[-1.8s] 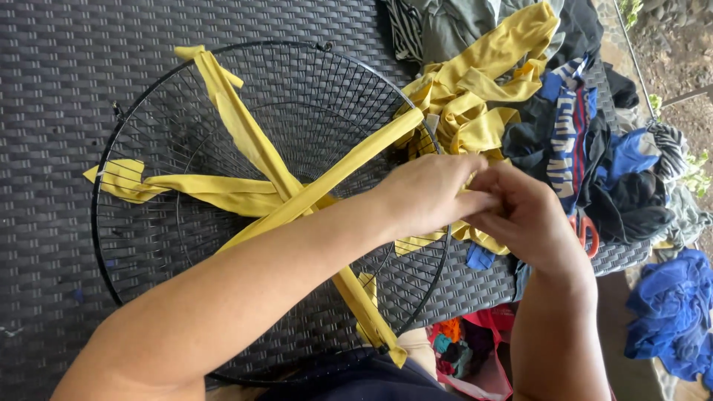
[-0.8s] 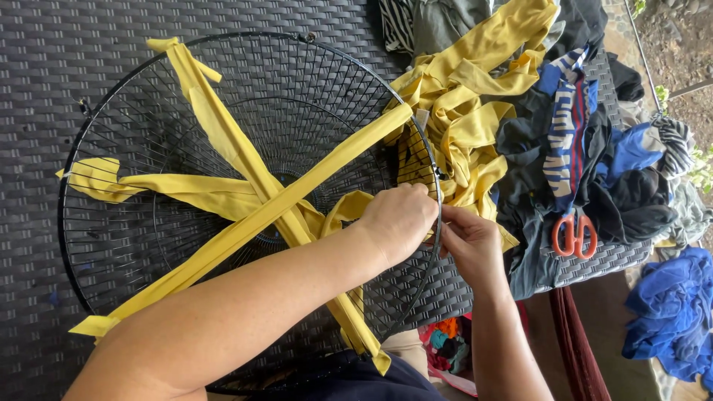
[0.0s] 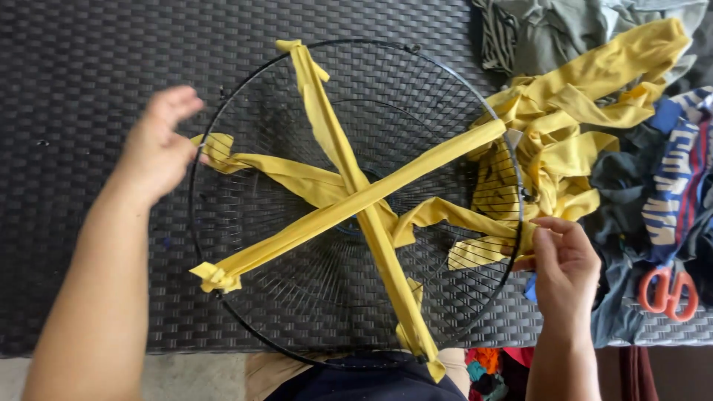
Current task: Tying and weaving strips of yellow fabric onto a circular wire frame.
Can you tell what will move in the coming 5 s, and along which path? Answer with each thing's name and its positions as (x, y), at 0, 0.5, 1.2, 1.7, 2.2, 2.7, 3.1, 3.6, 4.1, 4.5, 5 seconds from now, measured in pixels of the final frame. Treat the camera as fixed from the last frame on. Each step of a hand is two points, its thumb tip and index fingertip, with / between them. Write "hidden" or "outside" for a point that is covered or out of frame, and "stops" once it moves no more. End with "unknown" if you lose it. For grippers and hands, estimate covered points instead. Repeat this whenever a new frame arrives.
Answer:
round black wire fan guard: (356, 204) (372, 210) (370, 211) (368, 206) (371, 206) (365, 205) stops
yellow fabric strip: (332, 192) (345, 212) (363, 202) (350, 197) (356, 200) (357, 206) (364, 209) (345, 198) stops
yellow fabric strip: hidden hidden hidden hidden (600, 63) (606, 67) (660, 66) (498, 154) (497, 160) (539, 139) (276, 104)
left hand: (183, 139)/(189, 90) (204, 170)/(209, 167) (176, 171)/(174, 183) (146, 162)/(136, 186) (168, 161)/(168, 163) (195, 152)/(176, 118) (204, 142)/(192, 108) (332, 147)/(322, 113) (415, 165)/(408, 173) (349, 169)/(337, 177) (149, 121)/(157, 109)
right hand: (541, 230)/(535, 223) (534, 222)/(537, 215) (666, 191)/(651, 192) (673, 205)/(647, 220) (609, 151)/(585, 153) (615, 102)/(623, 95) outside (513, 136)/(508, 131) (558, 105)/(549, 109) (631, 44)/outside (639, 100)/(640, 95)

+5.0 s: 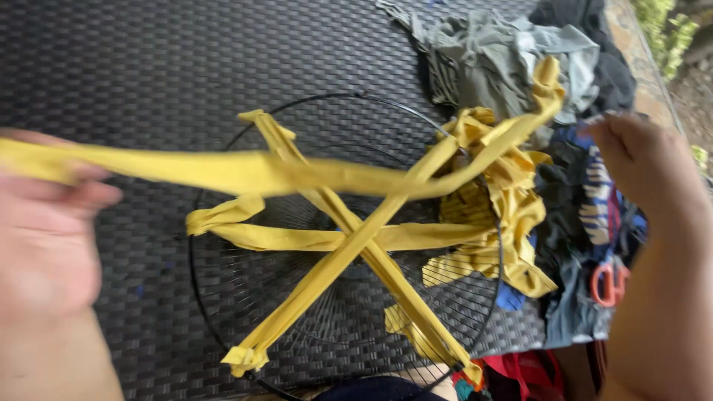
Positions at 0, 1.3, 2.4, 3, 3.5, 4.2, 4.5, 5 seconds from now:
yellow fabric strip: (301, 176) (596, 136) (623, 151) stops
wide yellow fabric strip: hidden hidden (522, 110) (526, 113) (535, 132) (553, 169) (389, 231) (454, 234)
left hand: (170, 188)/(175, 176) (280, 218)/(278, 210) (221, 199)/(218, 190) (228, 197)/(226, 189) (465, 120)/(460, 60) (317, 208)/(314, 233) (297, 235)/(295, 218) (265, 198)/(266, 195)
right hand: (587, 137)/(587, 132) (506, 108)/(516, 110) (543, 93)/(540, 92) (547, 86)/(542, 78) unknown

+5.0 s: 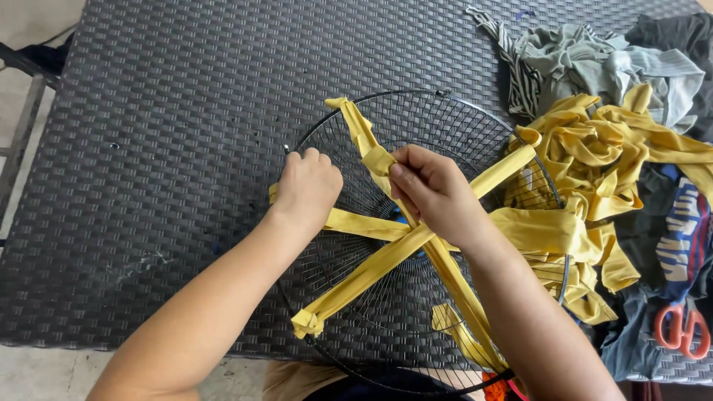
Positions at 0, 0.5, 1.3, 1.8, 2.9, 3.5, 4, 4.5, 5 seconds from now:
yellow fabric strip: (384, 231) (338, 219) (250, 161) (313, 215) (254, 198) (244, 181) (312, 218) (247, 176) (254, 193)
wide yellow fabric strip: (507, 227) (446, 220) stops
left hand: (320, 184)/(321, 182) (243, 154)/(262, 150) (251, 155)/(258, 155) (271, 186)/(262, 182) (253, 173)/(253, 173) (236, 171)/(236, 170) (249, 182)/(257, 169) (256, 175)/(263, 180) (273, 192)/(261, 187)
right hand: (390, 170)/(385, 178) (283, 149)/(284, 143) (259, 191)/(263, 166) (270, 154)/(279, 151) (270, 199)/(269, 187) (266, 204)/(270, 200) (263, 175)/(272, 176) (257, 214)/(260, 196) (267, 178)/(276, 181)

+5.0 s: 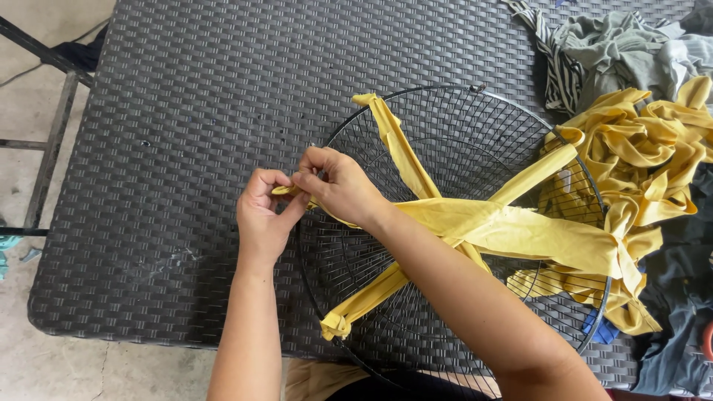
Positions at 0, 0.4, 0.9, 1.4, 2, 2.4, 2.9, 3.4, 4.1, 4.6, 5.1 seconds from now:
round black wire fan guard: (453, 238) (453, 238) (453, 238) (453, 238) (453, 238) (453, 238) (448, 241) (428, 222) (421, 169) (417, 161) (425, 159)
yellow fabric strip: (283, 190) (280, 182) (288, 187) (291, 192) (290, 189) (290, 194) (339, 221) (381, 265) (446, 335) (448, 330) (430, 359)
wide yellow fabric strip: (474, 223) (475, 224) (475, 223) (472, 224) (475, 225) (473, 225) (478, 223) (448, 210) (434, 181) (429, 176) (436, 177)
left hand: (302, 190)/(290, 185) (288, 183)/(277, 181) (293, 191)/(289, 174) (286, 191)/(293, 183) (286, 192)/(295, 186) (278, 187)/(289, 183) (299, 211)/(286, 191) (325, 139)/(326, 129) (397, 329)/(384, 325) (435, 322)/(420, 298) (420, 354)/(404, 345)
right hand: (296, 176)/(305, 179) (298, 198)/(300, 182) (303, 188)/(302, 176) (304, 185)/(304, 179) (298, 203)/(311, 191) (308, 197)/(312, 191) (335, 208)/(338, 174) (541, 318)/(554, 284) (466, 314)/(488, 293) (465, 341)/(490, 333) (438, 364)/(436, 348)

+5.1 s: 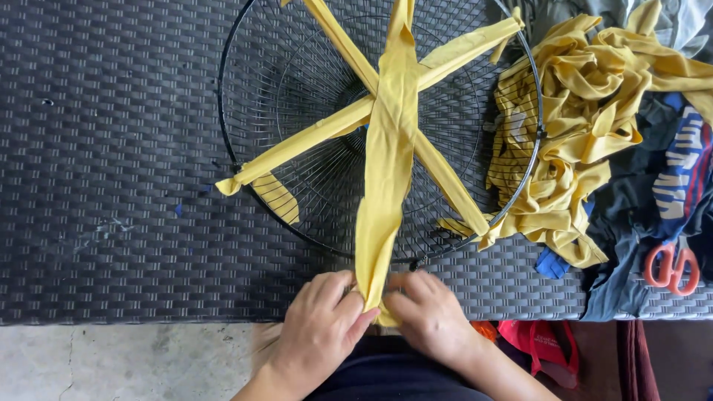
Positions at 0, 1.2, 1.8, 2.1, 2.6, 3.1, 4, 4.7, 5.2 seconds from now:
round black wire fan guard: (380, 109) (376, 114) (381, 120) (385, 123) (387, 102) (390, 107) (388, 109) stops
yellow fabric strip: (387, 316) (407, 358) (406, 362) (403, 368) (422, 355) (388, 302) (402, 301) (395, 298) (400, 308)
wide yellow fabric strip: (391, 128) (392, 141) (389, 149) (393, 148) (400, 131) (407, 125) (399, 121) (398, 123) (400, 128)
left hand: (375, 312)/(359, 306) (398, 370)/(397, 334) (398, 374)/(398, 341) (394, 370)/(394, 344) (409, 352)/(407, 336) (416, 65)/(423, 32) (386, 276)/(378, 239) (385, 271)/(369, 265) (404, 264)/(416, 270)
right hand: (395, 319)/(393, 305) (388, 280)/(373, 256) (410, 303)/(398, 306) (386, 315)/(380, 295) (390, 269)/(376, 270) (403, 268)/(393, 274) (418, 273)/(411, 286) (407, 285)/(403, 281) (410, 292)/(409, 299)

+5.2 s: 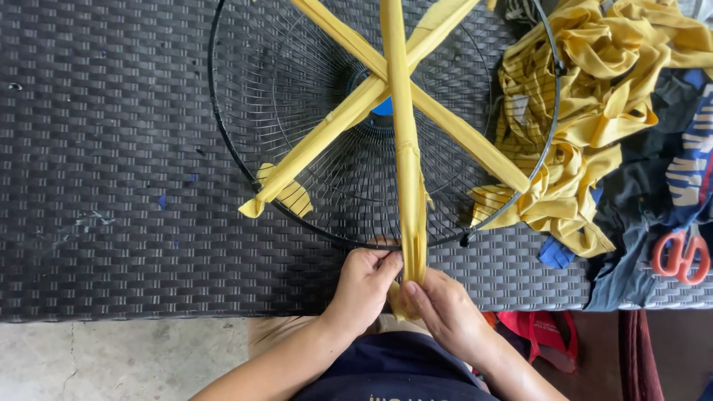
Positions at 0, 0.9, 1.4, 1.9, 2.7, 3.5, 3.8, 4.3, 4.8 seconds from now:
yellow fabric strip: (400, 301) (393, 301) (395, 296) (395, 305) (377, 288) (388, 285) (390, 282) (390, 280) (396, 268)
wide yellow fabric strip: (402, 109) (403, 108) (403, 110) (399, 111) (397, 107) (394, 95) stops
left hand: (404, 256)/(417, 262) (397, 249)/(405, 267) (407, 260)/(418, 255) (399, 264)/(406, 257) (383, 237)/(395, 257) (401, 239)/(409, 243) (400, 236)/(410, 239) (395, 236)/(402, 256) (390, 229)/(415, 249)
right hand: (411, 285)/(409, 292) (416, 282)/(419, 280) (397, 297)/(418, 291) (433, 281)/(441, 295) (475, 253)/(491, 251) (381, 195)/(382, 191) (389, 193)/(398, 181) (398, 222)/(400, 210) (410, 306)/(402, 308)

